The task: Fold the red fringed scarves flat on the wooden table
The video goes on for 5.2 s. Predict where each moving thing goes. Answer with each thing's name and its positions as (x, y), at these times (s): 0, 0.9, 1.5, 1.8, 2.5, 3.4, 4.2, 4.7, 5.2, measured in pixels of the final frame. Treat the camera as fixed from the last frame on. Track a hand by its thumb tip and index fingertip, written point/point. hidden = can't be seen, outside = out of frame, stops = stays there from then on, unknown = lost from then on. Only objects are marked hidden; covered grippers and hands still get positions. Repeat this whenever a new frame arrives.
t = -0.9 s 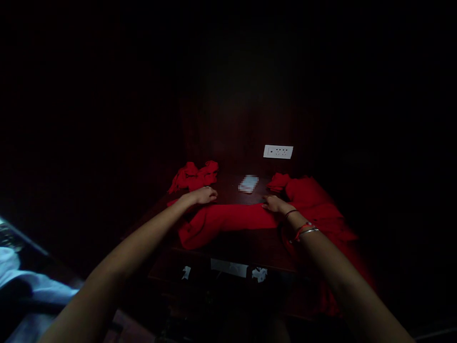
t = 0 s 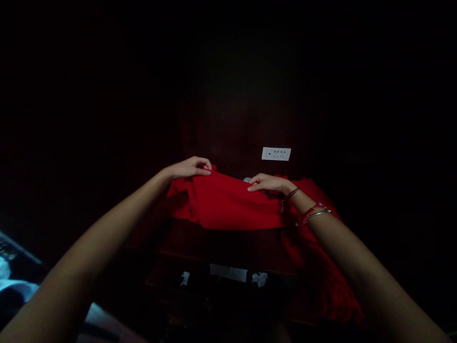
red fringed scarf: (232, 203) (249, 207) (231, 186) (246, 148) (246, 113) (249, 145) (242, 200) (250, 203) (253, 203)
left hand: (212, 174)/(210, 173) (246, 177)/(244, 182) (172, 135)/(174, 136) (177, 133)/(175, 137) (145, 120)/(141, 120) (141, 128)/(134, 128) (183, 177)/(182, 176) (239, 203)/(238, 195) (235, 201)/(232, 196)
right hand: (249, 191)/(248, 194) (261, 193)/(263, 195) (293, 198)/(294, 196) (344, 133)/(349, 136) (352, 114)/(344, 111) (391, 100)/(398, 102) (302, 178)/(308, 182) (314, 190)/(317, 190) (303, 168)/(304, 173)

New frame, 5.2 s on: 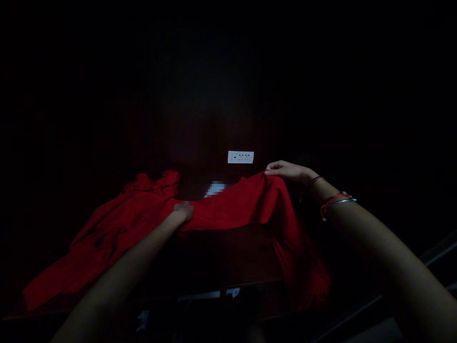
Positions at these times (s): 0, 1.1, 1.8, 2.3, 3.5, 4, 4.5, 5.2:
red fringed scarf: (221, 212) (229, 203) (229, 212) (215, 212) (229, 212) (232, 213) (235, 213) (217, 213)
left hand: (202, 210)/(198, 204) (194, 211)/(191, 204) (222, 217)/(222, 207) (197, 205)/(192, 195) unknown
right hand: (267, 173)/(267, 177) (284, 161)/(287, 163) (297, 169)/(296, 171) (234, 198)/(233, 194) (268, 188)/(269, 187) unknown

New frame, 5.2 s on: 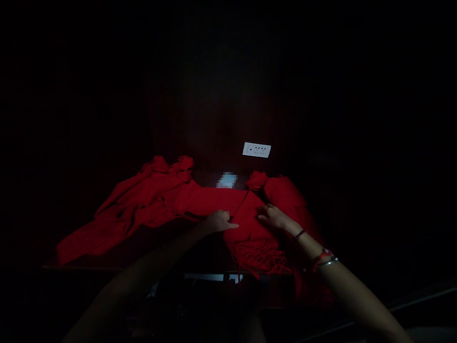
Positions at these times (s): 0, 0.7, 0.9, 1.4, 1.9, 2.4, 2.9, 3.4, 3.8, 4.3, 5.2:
red fringed scarf: (228, 203) (225, 205) (224, 206) (213, 212) (215, 207) (213, 207) (216, 207) (228, 203) (238, 212) (233, 210) (225, 214)
left hand: (238, 225)/(229, 221) (214, 225)/(218, 217) (213, 221)/(219, 215) (183, 217)/(185, 217) (182, 226)/(187, 224) (181, 226)/(186, 225) (185, 230)/(190, 231) (227, 216)/(227, 211) (251, 187)/(247, 189) unknown
right hand: (259, 216)/(259, 209) (249, 200)/(244, 191) (250, 203)/(243, 201) (245, 185)/(244, 189) (246, 192)/(243, 190) (232, 215)/(233, 203) (238, 213)/(235, 203) (258, 206)/(258, 202) (261, 204)/(257, 194) (261, 197)/(260, 189) (257, 204)/(259, 198)

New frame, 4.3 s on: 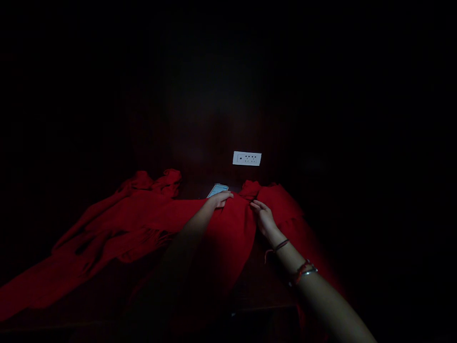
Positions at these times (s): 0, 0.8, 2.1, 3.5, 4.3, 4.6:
red fringed scarf: (225, 227) (216, 231) (204, 226) (215, 223) (204, 235) (197, 240)
right hand: (254, 209)/(252, 201) (251, 217)/(253, 210) (232, 224)/(234, 213) (225, 222)/(229, 210) (213, 221)/(213, 212) (195, 226)/(193, 218)

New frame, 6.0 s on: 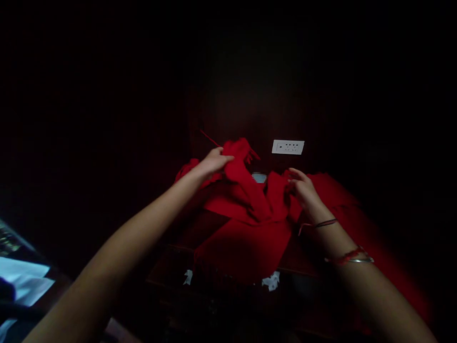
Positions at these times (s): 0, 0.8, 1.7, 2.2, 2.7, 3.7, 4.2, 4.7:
red fringed scarf: (246, 212) (253, 211) (252, 214) (256, 219) (255, 219) (253, 215) stops
right hand: (288, 178)/(286, 169) (356, 176)/(356, 181) (290, 206)/(288, 202) (314, 213)/(307, 210) unknown

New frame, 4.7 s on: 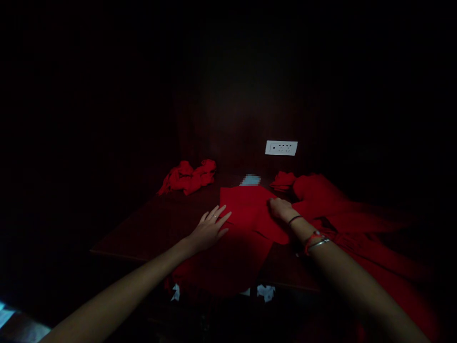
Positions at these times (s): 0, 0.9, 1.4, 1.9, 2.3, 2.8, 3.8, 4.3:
red fringed scarf: (244, 221) (245, 218) (238, 215) (236, 218) (241, 216) (241, 216) (237, 216) (232, 218)
left hand: (225, 227)/(230, 212) (238, 210)/(236, 201) (221, 193)/(220, 194) unknown
right hand: (272, 201)/(270, 200) (256, 214)/(256, 205) (250, 207)/(249, 198) (252, 207)/(254, 199) (269, 198)/(268, 199) (272, 199)/(270, 198) (273, 199)/(272, 194) (245, 218)/(242, 208)

